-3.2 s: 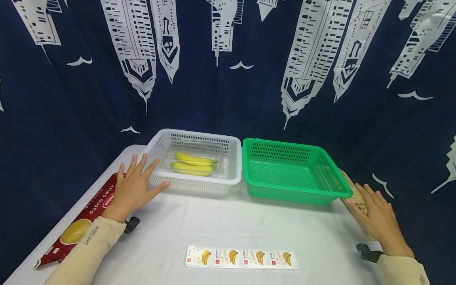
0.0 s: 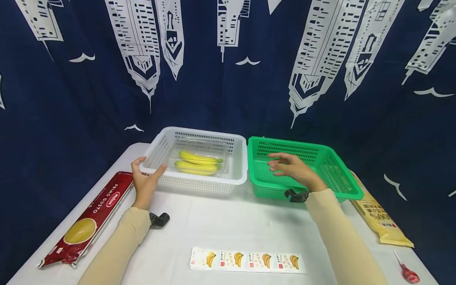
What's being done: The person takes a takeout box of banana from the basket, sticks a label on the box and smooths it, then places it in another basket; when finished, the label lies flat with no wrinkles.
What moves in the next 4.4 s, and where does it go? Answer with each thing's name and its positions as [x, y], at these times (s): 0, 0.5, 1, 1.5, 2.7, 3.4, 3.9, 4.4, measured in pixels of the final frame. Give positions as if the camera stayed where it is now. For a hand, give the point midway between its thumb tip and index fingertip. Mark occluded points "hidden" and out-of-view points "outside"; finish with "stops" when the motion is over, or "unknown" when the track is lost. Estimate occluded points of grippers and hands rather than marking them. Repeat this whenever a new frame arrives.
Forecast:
clear plastic box of bananas: [199, 159] [199, 159] [199, 159] [199, 159] [197, 158] [197, 157] [202, 151] [205, 150]
right hand: [274, 161] [261, 156] [249, 153] [236, 148] [222, 150] [221, 151] [228, 144] [236, 143]

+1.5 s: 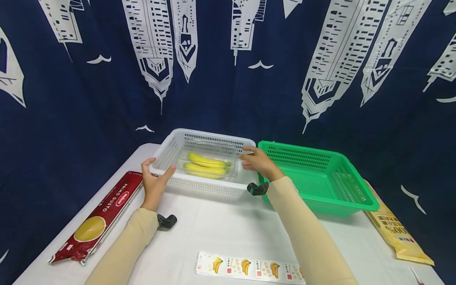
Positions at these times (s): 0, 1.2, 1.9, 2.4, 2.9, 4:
clear plastic box of bananas: [208, 162] [206, 161] [206, 160] [211, 154] [215, 153] [231, 171]
right hand: [246, 153] [231, 154] [230, 154] [237, 148] [246, 147] [269, 167]

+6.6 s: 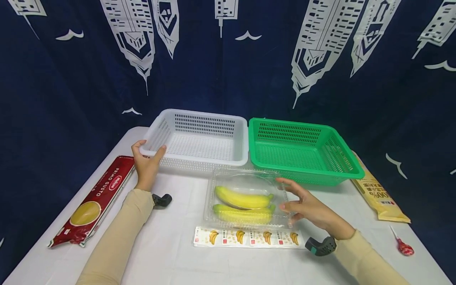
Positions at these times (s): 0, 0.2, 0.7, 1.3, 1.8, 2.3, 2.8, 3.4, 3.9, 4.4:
left hand: [159, 143] [159, 143] [159, 143] [159, 144] [184, 165] [205, 203] [208, 237] [205, 240] [200, 243] [206, 244]
right hand: [283, 191] [284, 191] [285, 191] [285, 189] [285, 187] [260, 206] [234, 238] [219, 245] stops

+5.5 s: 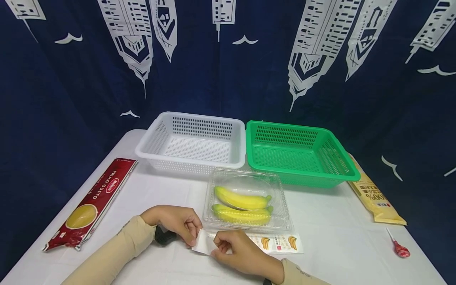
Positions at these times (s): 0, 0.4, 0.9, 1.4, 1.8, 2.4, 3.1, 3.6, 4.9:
banana sticker label: [208, 243] [208, 242] [208, 244] [218, 225] [228, 204] [249, 185] [250, 185] [249, 190] [248, 191]
left hand: [198, 245] [195, 243] [205, 218] [210, 180] [220, 183] [224, 186] stops
right hand: [221, 253] [222, 248] [222, 243] [235, 225] [246, 206] [256, 185] [258, 188] [257, 187] [255, 191]

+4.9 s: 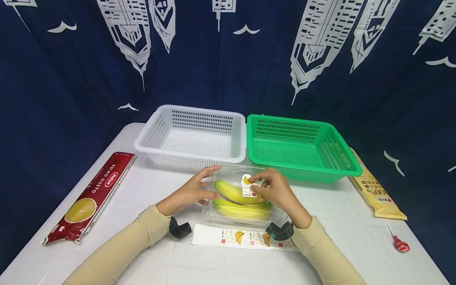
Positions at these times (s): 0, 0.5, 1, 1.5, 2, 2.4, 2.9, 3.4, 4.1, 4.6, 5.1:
clear plastic box of bananas: [244, 195] [244, 195] [245, 195] [245, 195] [245, 195] [246, 195] [246, 196] [246, 195] [253, 204] [257, 201] [260, 186]
banana sticker label: [249, 186] [249, 185] [249, 186] [249, 186] [249, 186] [249, 186] [249, 186] [249, 186] [257, 193] [260, 190] [261, 174]
left hand: [224, 181] [224, 181] [224, 180] [226, 183] [226, 183] [226, 184] [226, 184] [226, 184] [230, 188] [230, 185] [230, 172]
right hand: [255, 185] [253, 186] [263, 180] [306, 165] [351, 153] [374, 158] [360, 161] stops

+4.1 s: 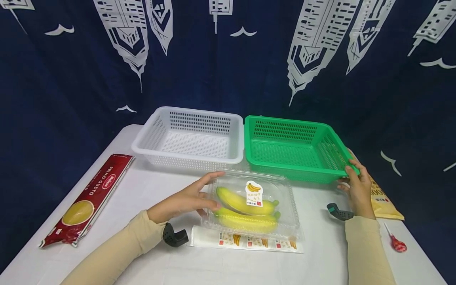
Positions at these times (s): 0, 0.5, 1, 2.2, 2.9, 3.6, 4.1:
clear plastic box of bananas: [250, 205] [254, 202] [257, 187] [277, 141] [287, 132] [289, 139] [290, 145]
banana sticker label: [254, 194] [258, 190] [259, 175] [277, 128] [289, 120] [289, 129] [293, 137]
left hand: [227, 189] [228, 186] [228, 173] [247, 127] [263, 119] [271, 126] [277, 132]

